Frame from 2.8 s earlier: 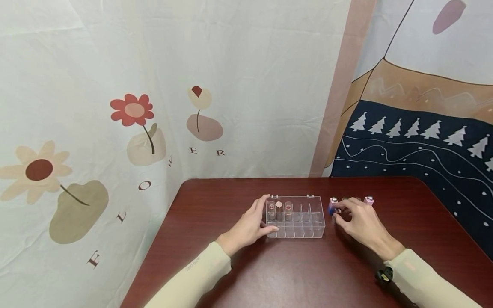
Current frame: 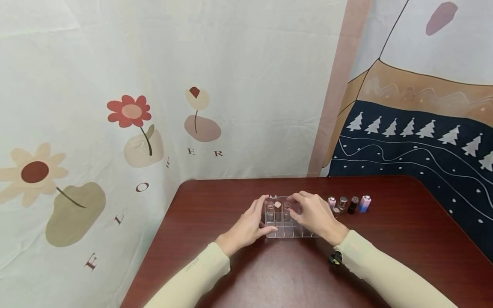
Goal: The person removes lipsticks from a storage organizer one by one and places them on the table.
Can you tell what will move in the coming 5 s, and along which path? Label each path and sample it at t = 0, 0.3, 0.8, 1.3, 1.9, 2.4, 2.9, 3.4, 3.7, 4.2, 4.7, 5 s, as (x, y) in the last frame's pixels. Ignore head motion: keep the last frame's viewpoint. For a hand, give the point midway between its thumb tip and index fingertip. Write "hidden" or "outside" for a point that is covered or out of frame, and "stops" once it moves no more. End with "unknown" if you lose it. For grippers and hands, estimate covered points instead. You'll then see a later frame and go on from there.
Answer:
pink lipstick with clear cap: (287, 210) (287, 210) (287, 210) (287, 211) (287, 211) (287, 211) (287, 210) (288, 208) (288, 206) (291, 204) (297, 203) (304, 200)
right hand: (282, 207) (281, 208) (280, 207) (278, 207) (279, 208) (279, 207) (279, 206) (280, 204) (281, 202) (284, 200) (292, 198) (300, 195)

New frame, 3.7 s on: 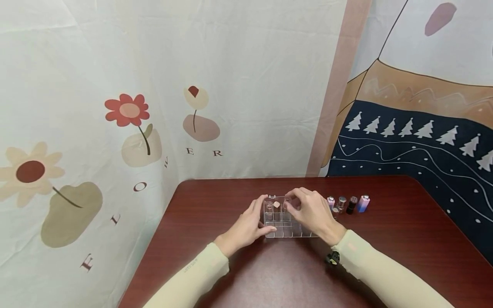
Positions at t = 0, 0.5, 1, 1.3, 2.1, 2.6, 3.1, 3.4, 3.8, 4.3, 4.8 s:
pink lipstick with clear cap: (287, 206) (289, 204) (296, 203) (303, 200) (324, 194) (335, 192) (344, 195) (349, 198) (349, 202) (346, 209) (344, 213)
right hand: (280, 201) (283, 200) (291, 198) (299, 195) (322, 189) (333, 188) (342, 191) (346, 193) (347, 196) (343, 204) (340, 208)

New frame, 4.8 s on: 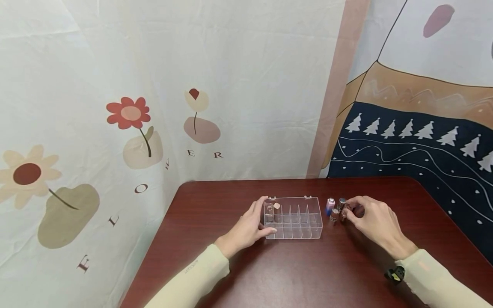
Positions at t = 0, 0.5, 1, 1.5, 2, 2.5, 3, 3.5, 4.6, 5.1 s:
right hand: (340, 209) (340, 212) (339, 213) (340, 209) (335, 205) (317, 205) (296, 207) (282, 208) (272, 209) (272, 208)

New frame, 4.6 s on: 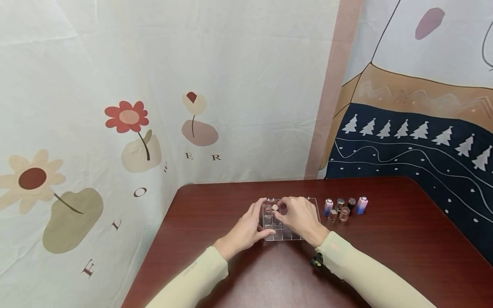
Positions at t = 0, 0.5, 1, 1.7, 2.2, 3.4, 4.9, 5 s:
brown lipstick with square gold top: (275, 212) (275, 212) (275, 211) (275, 206) (280, 204) (308, 197) (349, 193) (350, 194)
right hand: (270, 210) (270, 209) (270, 208) (270, 204) (273, 200) (303, 195) (346, 185) (348, 185)

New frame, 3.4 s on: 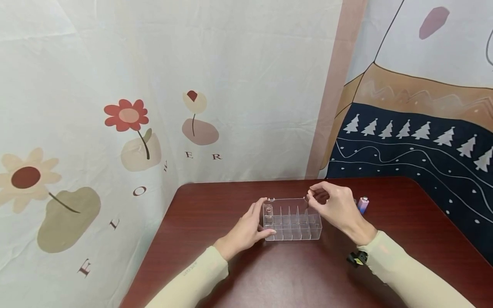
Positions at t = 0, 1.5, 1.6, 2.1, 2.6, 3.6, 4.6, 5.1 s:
brown lipstick with square gold top: (309, 198) (351, 193) (352, 194) (356, 196) (359, 203) (355, 212) stops
right hand: (304, 195) (347, 186) (349, 186) (354, 190) (355, 196) (351, 207) (348, 211) (349, 211)

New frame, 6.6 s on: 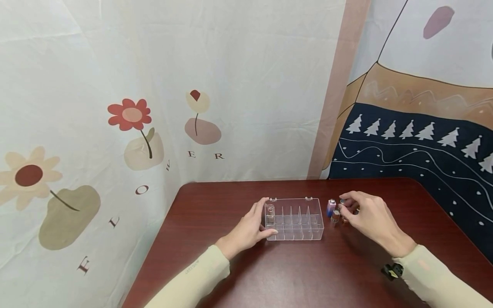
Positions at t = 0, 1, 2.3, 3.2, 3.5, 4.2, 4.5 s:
right hand: (335, 204) (300, 207) (271, 208) (267, 210) stops

